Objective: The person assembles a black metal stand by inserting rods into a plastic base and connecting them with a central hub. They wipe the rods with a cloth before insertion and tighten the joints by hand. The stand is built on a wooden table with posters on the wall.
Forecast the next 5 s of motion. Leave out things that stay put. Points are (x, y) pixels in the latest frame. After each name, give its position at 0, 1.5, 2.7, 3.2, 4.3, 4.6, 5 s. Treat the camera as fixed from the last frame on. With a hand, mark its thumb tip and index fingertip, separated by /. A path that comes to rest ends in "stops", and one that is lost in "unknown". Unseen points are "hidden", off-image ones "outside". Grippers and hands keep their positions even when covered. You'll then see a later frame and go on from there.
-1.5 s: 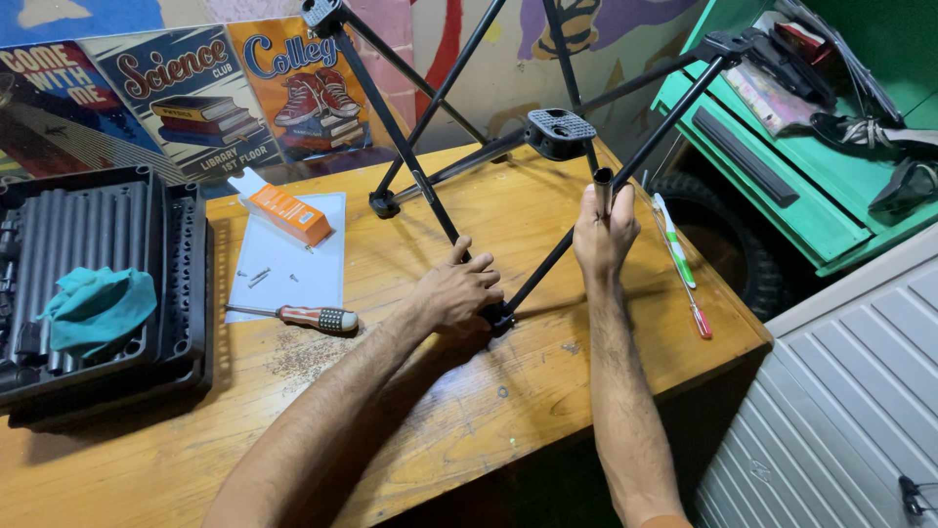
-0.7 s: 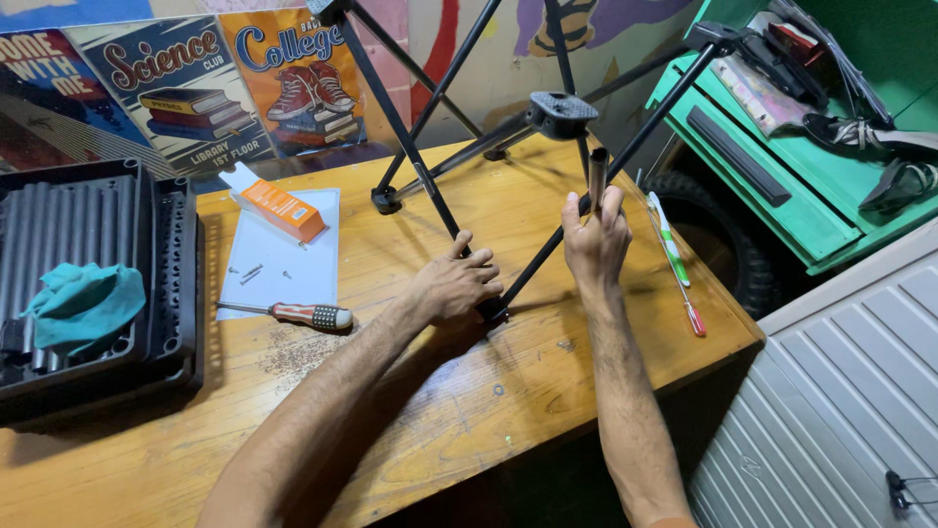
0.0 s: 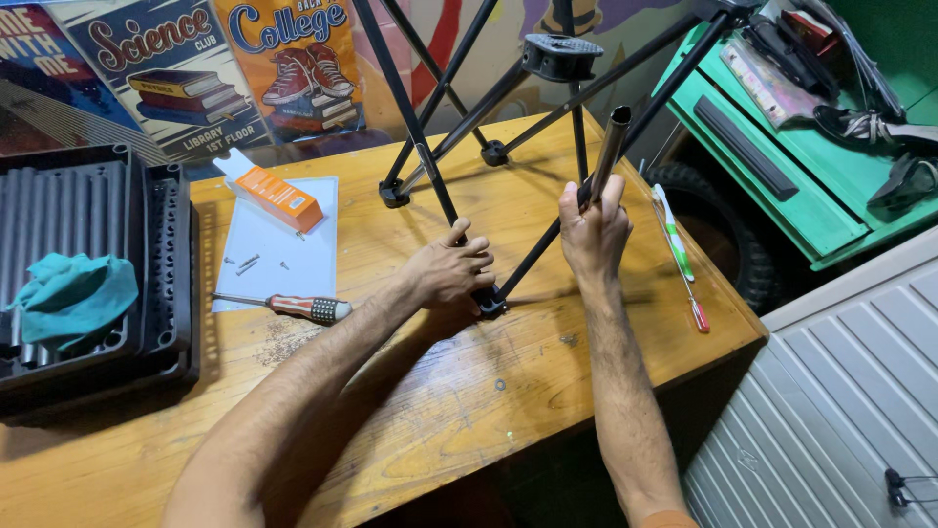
black folding metal stand frame: (506, 95) (506, 116) (497, 122) (510, 116) (509, 131) (504, 129) (508, 140)
left hand: (474, 283)/(475, 279) (482, 323)/(489, 287) (518, 270)/(496, 229) (574, 125)/(555, 71) (537, 161)/(534, 97) (534, 192)/(536, 121) (527, 207)/(502, 115)
right hand: (571, 184)/(588, 194) (555, 123)/(578, 79) (541, 132)/(567, 91) (570, 160)/(581, 84) (545, 157)/(569, 90) (561, 193)/(568, 110) (551, 199)/(576, 113)

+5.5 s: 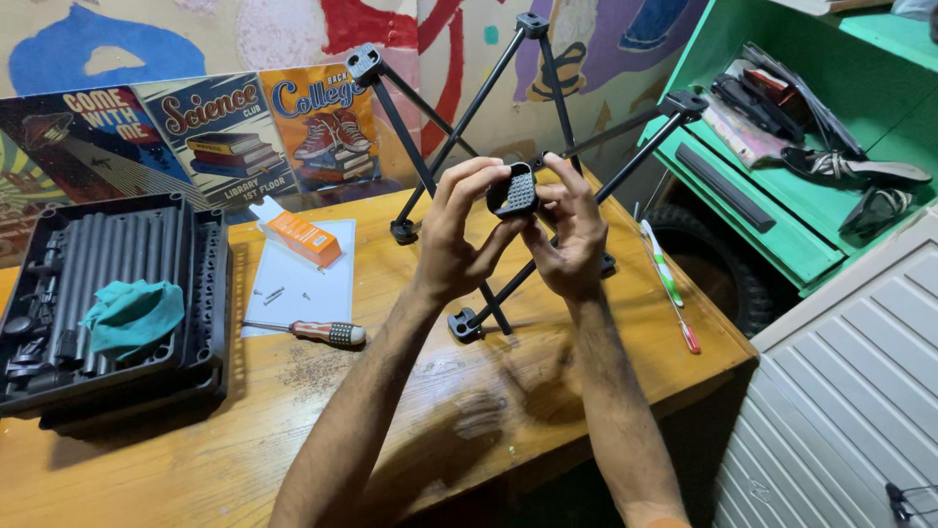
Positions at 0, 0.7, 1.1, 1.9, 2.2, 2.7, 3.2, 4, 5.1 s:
left hand: (518, 222)/(496, 171) (538, 213)/(521, 155) (540, 205)/(522, 146) (531, 181)/(538, 149) (518, 168)/(535, 151) (513, 170)/(533, 152) (542, 201)/(536, 159) (528, 217)/(515, 159) (471, 251)/(436, 212)
right hand: (517, 217)/(554, 158) (534, 204)/(551, 151) (534, 213)/(555, 143) (559, 213)/(561, 160) (559, 216)/(567, 162) (550, 208)/(557, 156) (548, 214)/(544, 158) (538, 214)/(530, 172) (545, 249)/(556, 252)

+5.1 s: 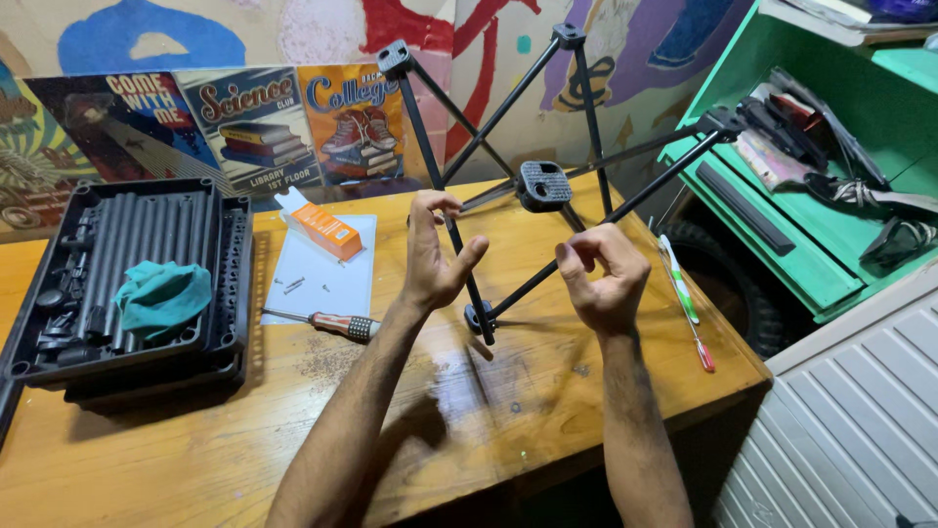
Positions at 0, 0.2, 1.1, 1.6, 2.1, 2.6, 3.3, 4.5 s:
black folding metal stand frame: (520, 185) (520, 185) (527, 179) (527, 181) (529, 178) (530, 180) (537, 183) (569, 173)
left hand: (489, 240)/(457, 201) (485, 273)/(461, 256) (491, 307)/(487, 299) (491, 305)/(485, 302) (493, 303)/(487, 301) (494, 303)/(489, 298) (534, 311)/(481, 262) (513, 267)/(495, 239)
right hand: (562, 244)/(571, 248) (533, 269)/(543, 274) (496, 308)/(495, 301) (496, 305)/(495, 303) (500, 305)/(499, 308) (499, 306)/(502, 310) (633, 232)/(646, 223) (635, 237)/(636, 242)

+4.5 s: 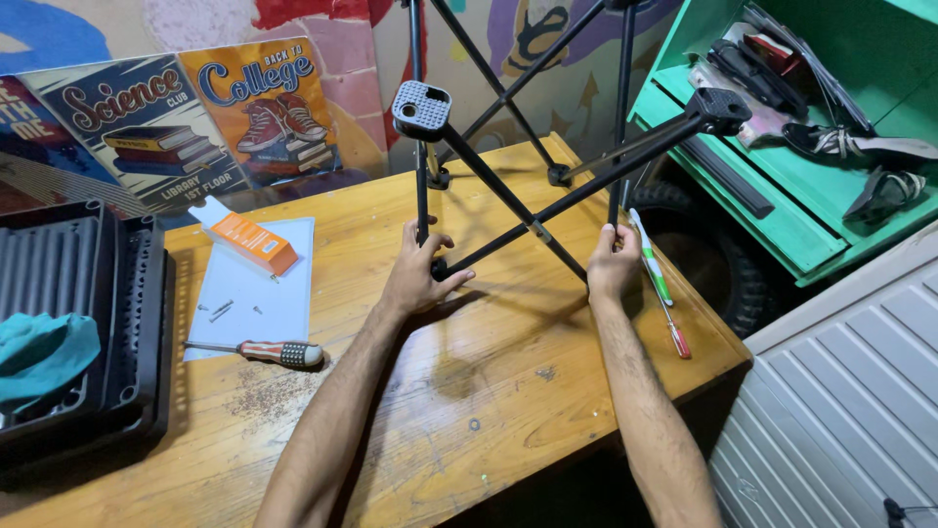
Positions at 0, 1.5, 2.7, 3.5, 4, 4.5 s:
black folding metal stand frame: (528, 161) (519, 169) (523, 142) (511, 143) (508, 148) (501, 155)
left hand: (470, 276)/(448, 245) (515, 295)/(491, 279) (473, 265)/(464, 235) (443, 261)/(433, 235) (448, 261)/(422, 231) (440, 260)/(424, 230)
right hand: (609, 226)/(611, 230) (560, 259)/(561, 259) (522, 253)/(526, 249) (483, 255)/(493, 253) (534, 244)/(562, 237) (560, 234)/(585, 210)

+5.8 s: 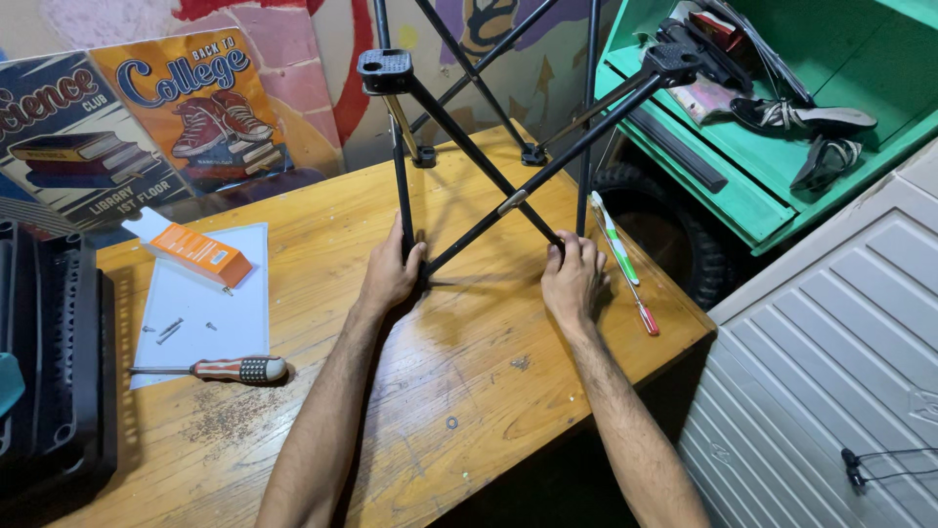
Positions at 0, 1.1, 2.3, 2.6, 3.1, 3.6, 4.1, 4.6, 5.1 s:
black folding metal stand frame: (495, 154) (184, 264) stops
teal cloth: (9, 381) (9, 381) (9, 381) outside outside outside outside outside outside
left hand: (422, 244)/(405, 201) (413, 247)/(388, 215) outside outside outside outside outside outside outside
right hand: (552, 249)/(559, 234) (541, 255)/(548, 246) outside (21, 409)/outside outside outside outside outside outside

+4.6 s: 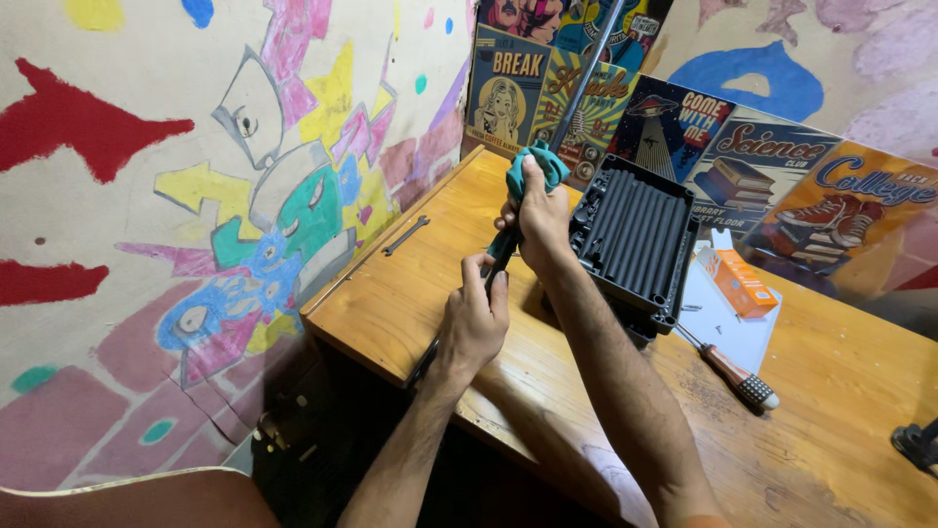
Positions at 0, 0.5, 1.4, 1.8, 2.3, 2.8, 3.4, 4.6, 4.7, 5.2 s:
teal cloth: (536, 172) (525, 192) (576, 222) (620, 212) (634, 208) (657, 206) (701, 199) (697, 179) (694, 180) (714, 182)
long black rod: (536, 173) (532, 185) (572, 175) (626, 155) (593, 97) (629, 96) (634, 115) (691, 187) (672, 193) (622, 209)
left hand: (502, 275)/(490, 262) (503, 255)/(502, 251) (573, 175)/(582, 182) (632, 161)/(627, 173) (605, 133)/(613, 139) (643, 137)/(659, 138) (618, 132)/(633, 140) (636, 215)/(609, 197) (667, 206)/(628, 193) (638, 217)/(609, 224)
right hand: (529, 155)/(517, 186) (521, 178)/(507, 193) (559, 223)/(559, 237) (607, 217)/(600, 217) (640, 228)/(634, 216) (655, 226)/(646, 216) (717, 197)/(714, 166) (715, 183)/(721, 162) (718, 183)/(719, 162) (744, 181)/(733, 164)

